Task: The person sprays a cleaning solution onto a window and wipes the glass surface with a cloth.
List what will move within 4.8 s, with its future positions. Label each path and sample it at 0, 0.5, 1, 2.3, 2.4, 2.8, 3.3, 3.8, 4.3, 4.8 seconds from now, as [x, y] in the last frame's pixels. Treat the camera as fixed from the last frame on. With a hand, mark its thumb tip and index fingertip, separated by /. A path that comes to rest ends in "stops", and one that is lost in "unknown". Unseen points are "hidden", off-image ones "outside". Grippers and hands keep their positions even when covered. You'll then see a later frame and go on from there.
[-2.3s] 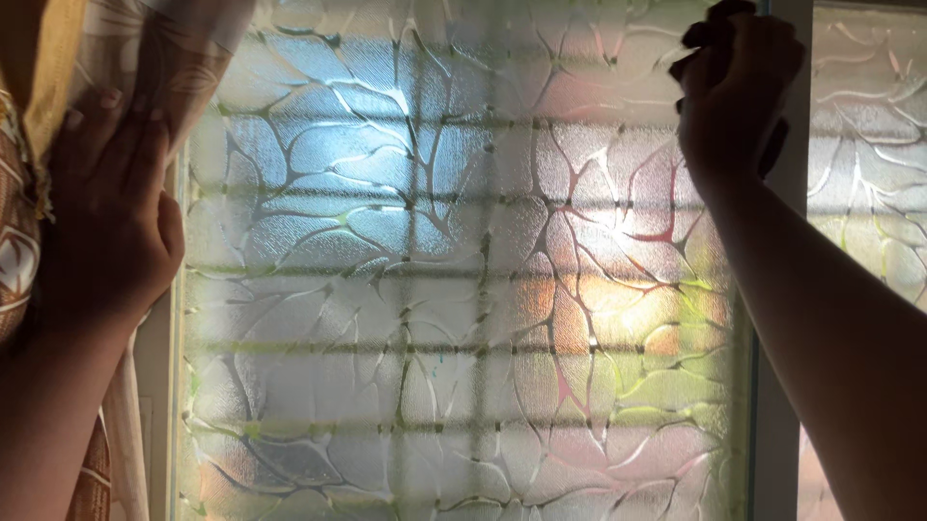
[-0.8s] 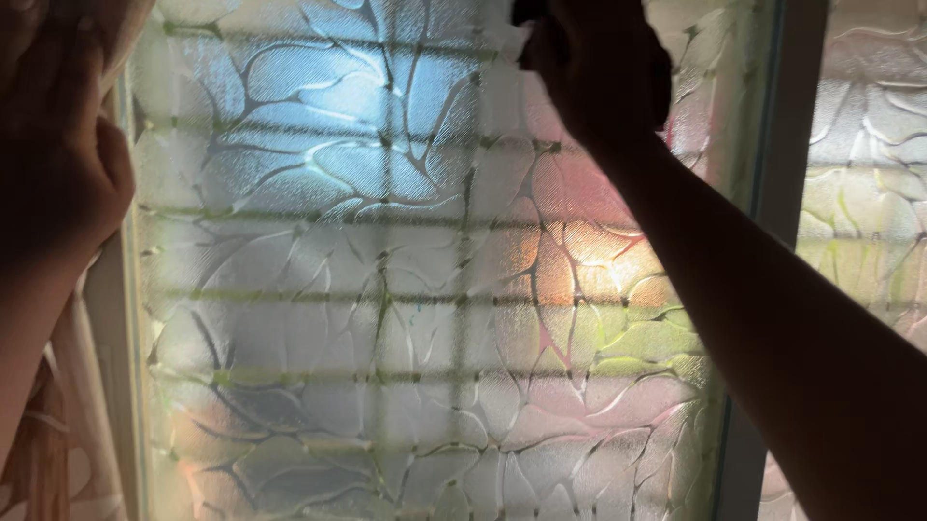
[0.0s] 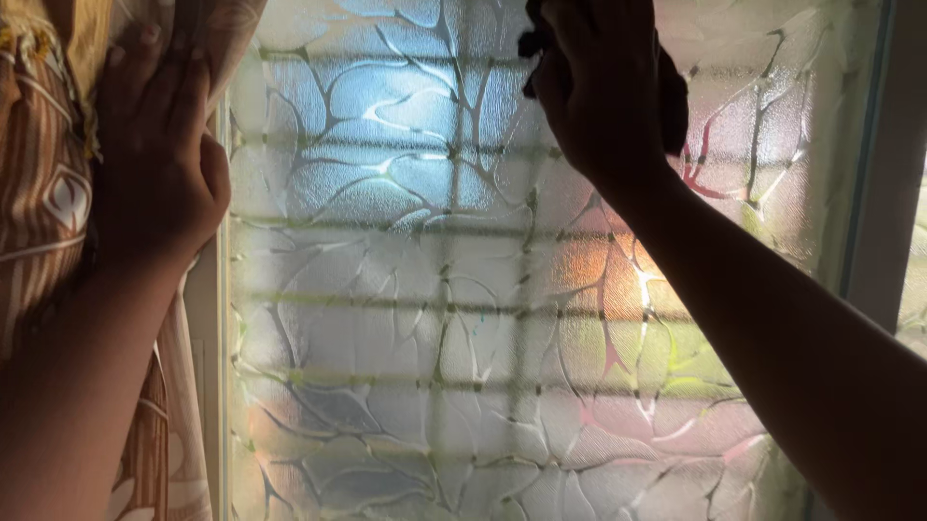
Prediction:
dark red cloth: [616, 69] [658, 27] [563, 23] [357, 179] [351, 179] [316, 268] [463, 92] [685, 31] [441, 64] outside
brown and beige patterned curtain: [80, 188] [83, 178] [55, 187] [45, 191] [51, 194] [45, 202] [55, 188] [75, 184] [76, 188] [67, 176]
right hand: [562, 56]/[554, 24] [602, 9]/[599, 23] outside [296, 257]/[255, 198] [288, 237]/[254, 182] [279, 340]/[229, 309] [394, 89]/[387, 74] outside [373, 83]/[348, 36] outside

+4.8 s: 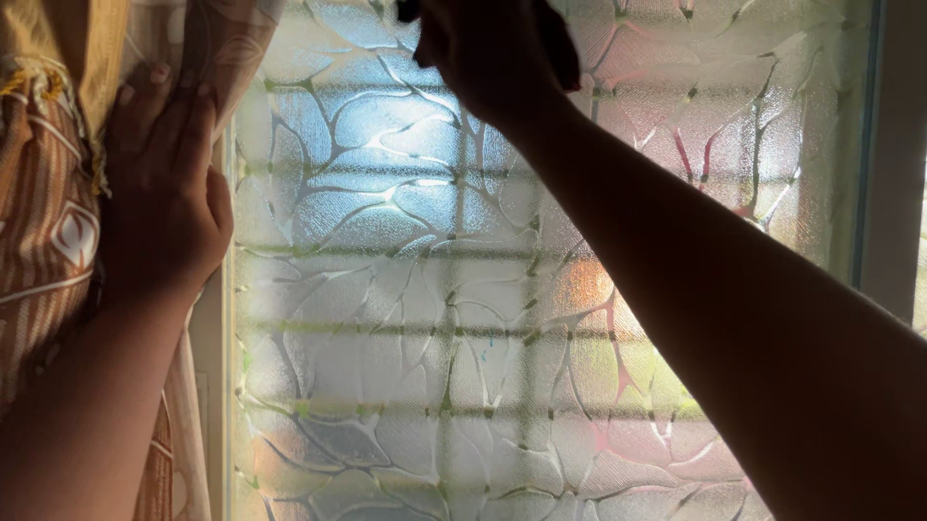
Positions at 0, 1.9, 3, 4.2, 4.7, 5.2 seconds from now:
dark red cloth: [507, 32] [376, 102] [467, 76] hidden [803, 111] [593, 174]
brown and beige patterned curtain: [80, 217] [20, 279] [21, 276] [27, 300] [21, 291] [32, 282]
left hand: [207, 164]/[205, 94] [203, 155]/[192, 84] [197, 151]/[196, 83] [209, 173]/[206, 114] stops
right hand: [419, 23]/[415, 3] [275, 101]/[291, 89] [357, 57]/[367, 68] unknown

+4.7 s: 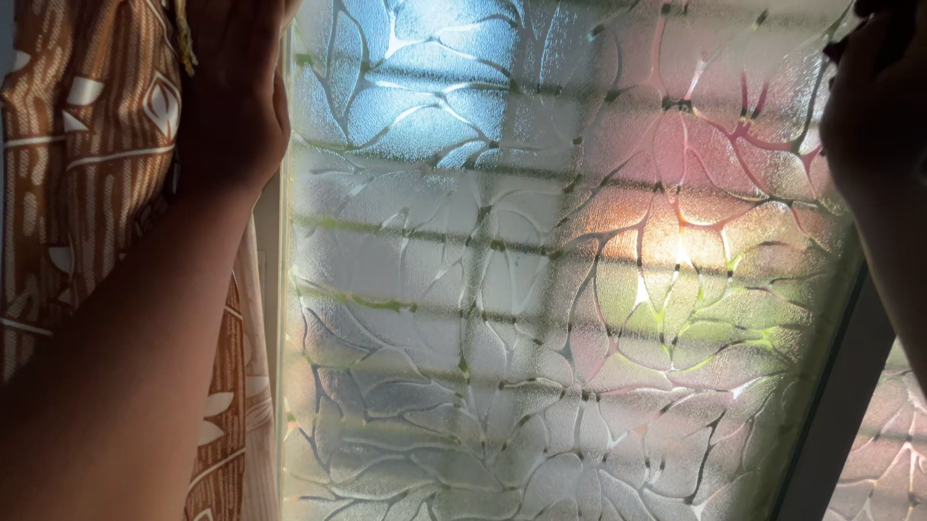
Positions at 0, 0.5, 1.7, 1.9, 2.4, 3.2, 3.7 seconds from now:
dark red cloth: [876, 43] [650, 89] [377, 110] [375, 152] [373, 211] [365, 191] [390, 65]
left hand: [276, 62]/outside [273, 59]/outside [262, 56]/outside [245, 49]/outside [258, 51]/outside [260, 55]/outside [252, 62]/outside
right hand: [877, 45]/[873, 16] [595, 79]/[606, 14] [302, 125]/[272, 77] [306, 186]/[279, 136] [337, 279]/[277, 233] [337, 265]/[271, 227] [326, 118]/[299, 83]

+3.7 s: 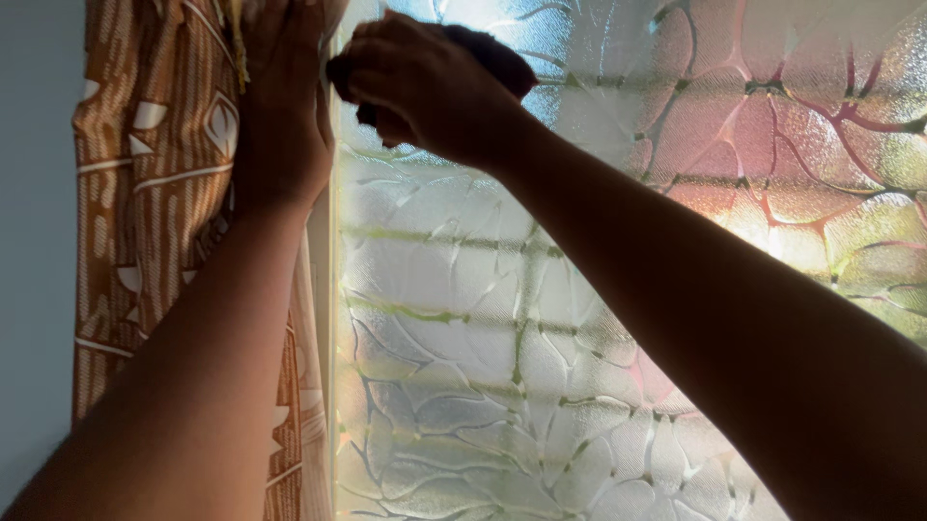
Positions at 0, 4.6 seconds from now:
dark red cloth: [442, 69] outside
brown and beige patterned curtain: [174, 174] [310, 151]
left hand: [307, 77]/outside outside
right hand: [378, 128]/[352, 94] outside

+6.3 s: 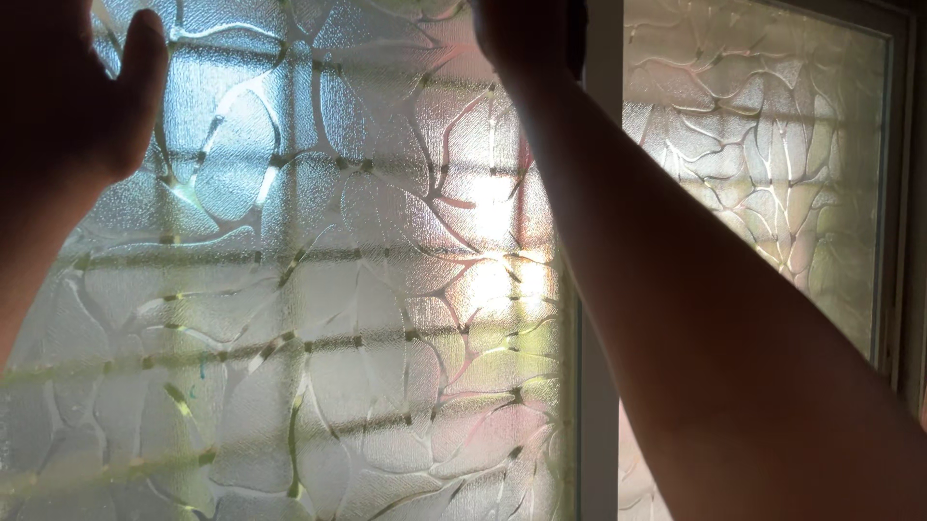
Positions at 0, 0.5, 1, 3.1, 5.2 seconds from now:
dark red cloth: hidden [604, 50] [562, 101] [229, 157] [7, 298]
left hand: [135, 53]/[111, 3] [149, 62]/[128, 41] [158, 35]/[118, 22] [199, 158]/[190, 94] outside

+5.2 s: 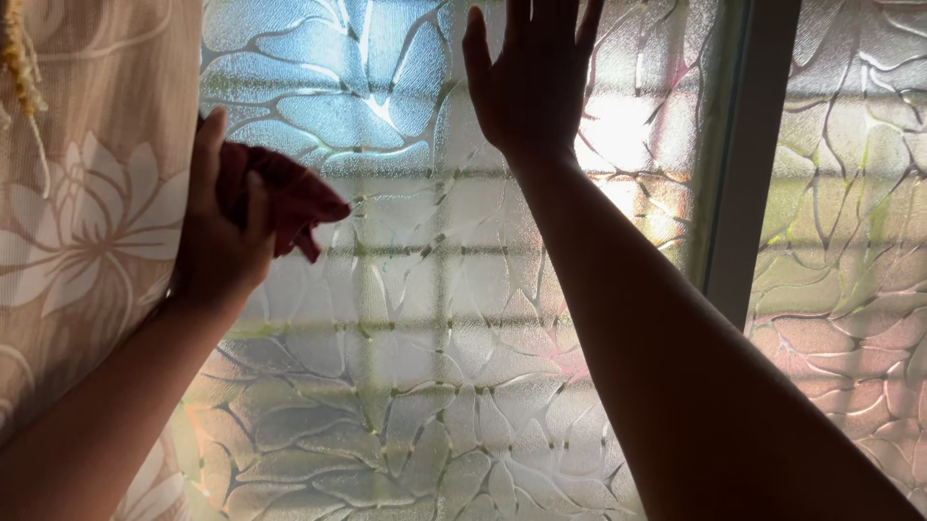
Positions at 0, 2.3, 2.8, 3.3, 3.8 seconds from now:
dark red cloth: [275, 191] [406, 71] [273, 93] [97, 73] [106, 128]
brown and beige patterned curtain: [90, 203] [39, 381] [25, 388] outside outside
left hand: [255, 180]/[218, 119] [52, 62]/outside [67, 62]/outside [63, 64]/outside [59, 118]/[46, 33]
right hand: [473, 11]/outside [379, 51]/[396, 25] [247, 83]/[217, 6] [60, 65]/outside [69, 129]/[21, 17]

